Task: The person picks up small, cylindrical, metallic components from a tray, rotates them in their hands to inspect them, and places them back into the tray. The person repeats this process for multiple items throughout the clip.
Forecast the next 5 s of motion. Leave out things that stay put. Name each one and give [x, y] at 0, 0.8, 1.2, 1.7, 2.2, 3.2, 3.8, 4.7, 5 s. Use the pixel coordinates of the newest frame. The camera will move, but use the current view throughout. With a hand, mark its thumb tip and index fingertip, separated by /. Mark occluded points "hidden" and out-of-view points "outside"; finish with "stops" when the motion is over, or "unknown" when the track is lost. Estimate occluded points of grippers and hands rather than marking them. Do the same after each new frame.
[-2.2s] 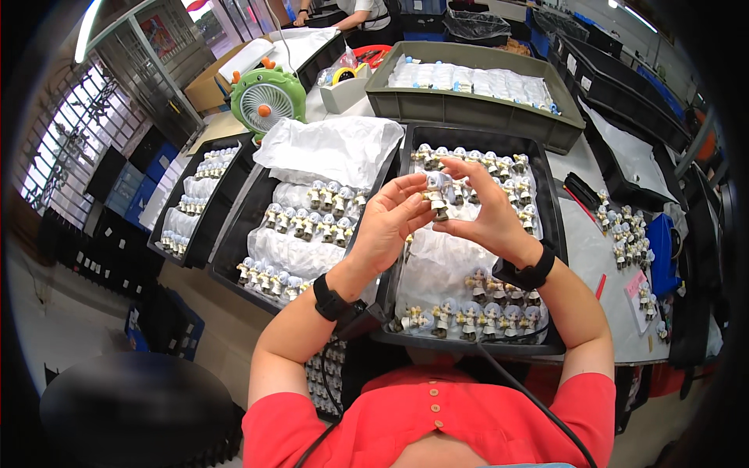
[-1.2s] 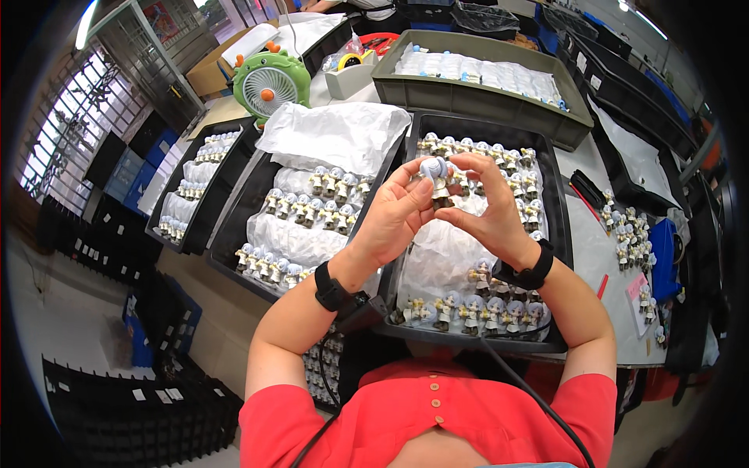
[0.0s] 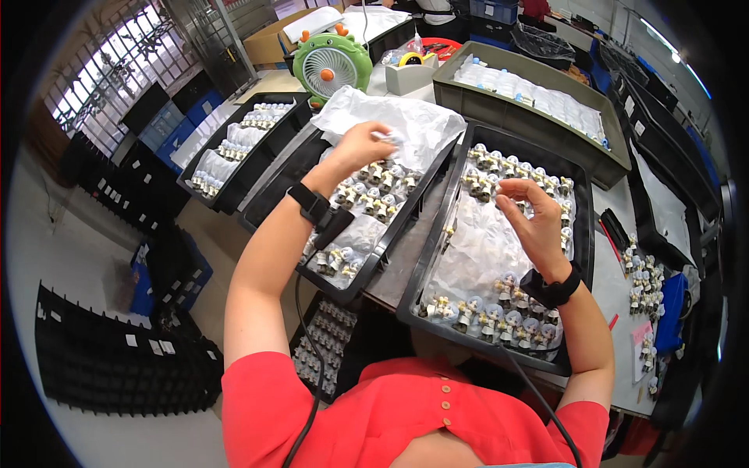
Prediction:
white and gold figurine with pale blue hair: [380, 139] [350, 161] stops
white and gold figurine with pale blue hair: hidden [520, 223] [500, 196] [492, 196] [486, 197] [486, 195] [485, 197] [488, 195] [490, 192]
left hand: [394, 151]/[388, 136] [362, 140]/[358, 127] [487, 209]/[484, 176] [480, 198]/[476, 176] [475, 189]/[477, 179] [466, 181]/[472, 171] [470, 183]/[477, 178] [472, 189]/[484, 183] [475, 192]/[487, 180]
right hand: [499, 199]/[502, 185] [520, 231]/[521, 211] [492, 212]/[500, 170] [480, 227]/[493, 165] [475, 233]/[491, 171] [473, 235]/[495, 162] [473, 231]/[485, 177] [474, 228]/[497, 167] [475, 224]/[497, 167]

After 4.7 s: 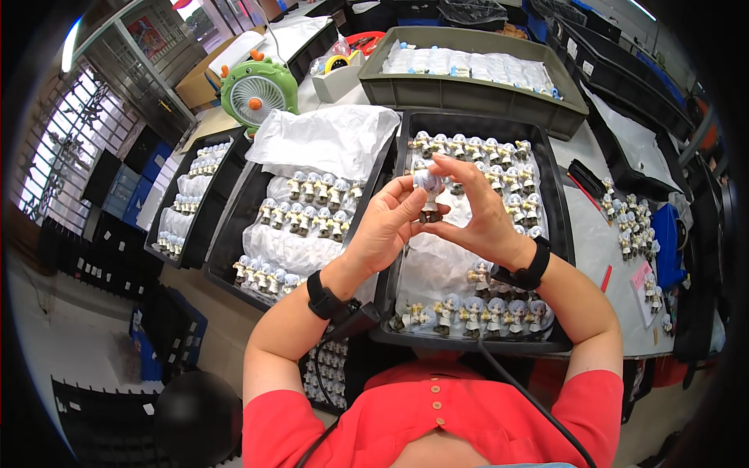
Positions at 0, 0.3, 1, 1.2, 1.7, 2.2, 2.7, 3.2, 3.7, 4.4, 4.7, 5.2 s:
white and gold figurine with pale blue hair: [429, 195] [432, 191] [425, 188] [425, 188] [424, 187] [337, 168] [287, 178] [286, 182] stops
white and gold figurine with pale blue hair: hidden hidden hidden hidden hidden hidden hidden hidden [449, 232] [437, 203] [433, 203] [431, 198]
left hand: [417, 187]/[431, 175] [419, 190]/[433, 172] [412, 183]/[423, 161] [411, 183]/[425, 162] [410, 185]/[424, 160] [343, 153]/[337, 149] [294, 179]/[284, 168] [285, 177]/[281, 170] [410, 206]/[412, 173] [424, 200]/[429, 176] [422, 203]/[426, 179] [413, 196]/[424, 176]
right hand: [430, 228]/[436, 158] [431, 222]/[437, 157] [434, 216]/[446, 169] [435, 216]/[447, 169] [434, 214]/[444, 170] [449, 194]/[449, 176] [455, 185]/[453, 175] [473, 242]/[472, 219] [449, 245]/[439, 199] [436, 237]/[433, 158] [433, 235]/[433, 152] [436, 228]/[445, 140]

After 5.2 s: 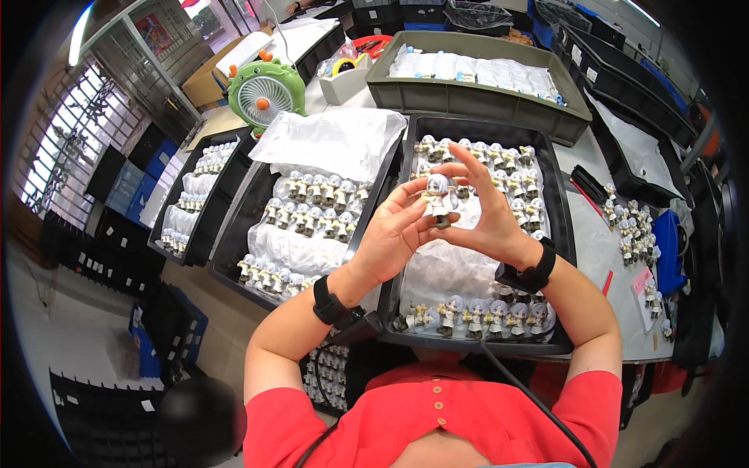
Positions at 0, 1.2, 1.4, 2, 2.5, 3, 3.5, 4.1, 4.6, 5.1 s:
white and gold figurine with pale blue hair: [438, 200] [435, 209] [432, 205] [425, 196] [424, 188] [385, 165] [282, 178] hidden hidden hidden
left hand: [420, 198]/[430, 179] [425, 200]/[452, 184] [420, 197]/[444, 180] [408, 184]/[424, 168] [406, 185]/[420, 164] [382, 180]/[377, 160] [278, 181]/[279, 176] [285, 177]/[283, 166] [287, 176]/[285, 168] [292, 187]/[295, 170]
right hand: [442, 229]/[453, 144] [432, 243]/[431, 179] [431, 240]/[434, 180] [433, 228]/[451, 208] [438, 216]/[449, 197] [441, 217]/[438, 198] [444, 215]/[438, 202] [443, 220]/[438, 210] [443, 227]/[437, 216] [444, 228]/[437, 217]

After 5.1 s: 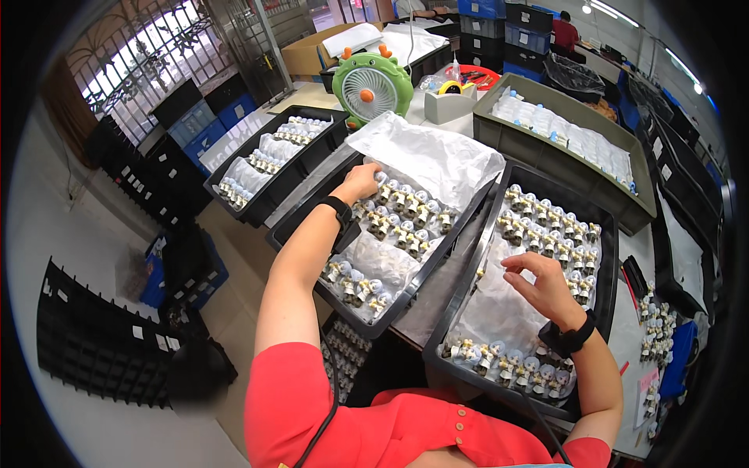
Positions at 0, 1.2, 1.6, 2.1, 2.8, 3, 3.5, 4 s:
white tissue paper sheet: [426, 157] [426, 157] [425, 156] [396, 176] [369, 238] [369, 240] [373, 226] [375, 236]
left hand: [372, 186]/[379, 171] [371, 188]/[376, 171] [391, 162]/[389, 151] [318, 165]/[327, 163] [279, 269]/[282, 270] [288, 223]/[277, 217] [382, 275]/[399, 247] [371, 239]/[347, 198]

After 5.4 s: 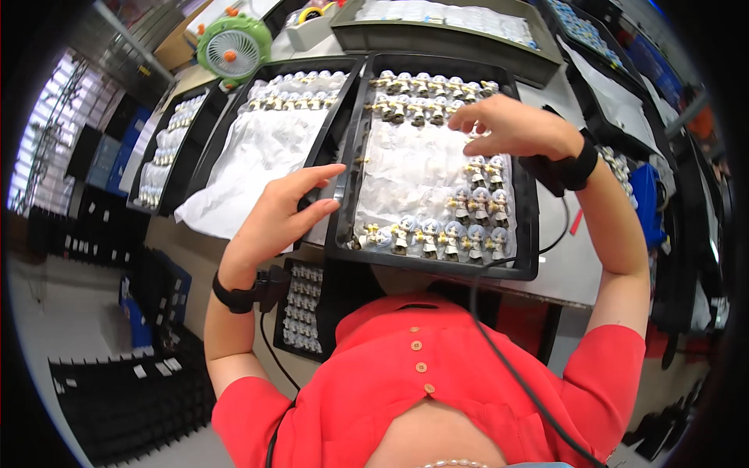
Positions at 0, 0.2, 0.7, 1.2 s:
white and gold figurine with pale blue hair: [476, 170] [476, 170] [470, 165] [390, 123]
left hand: [330, 208]/[339, 169] [369, 208]/[385, 172] [411, 168]/[425, 152] [390, 129]/[382, 105]
right hand: [471, 149]/[459, 124] [514, 151]/[506, 125] [479, 182]/[478, 162] [398, 133]/[393, 106]

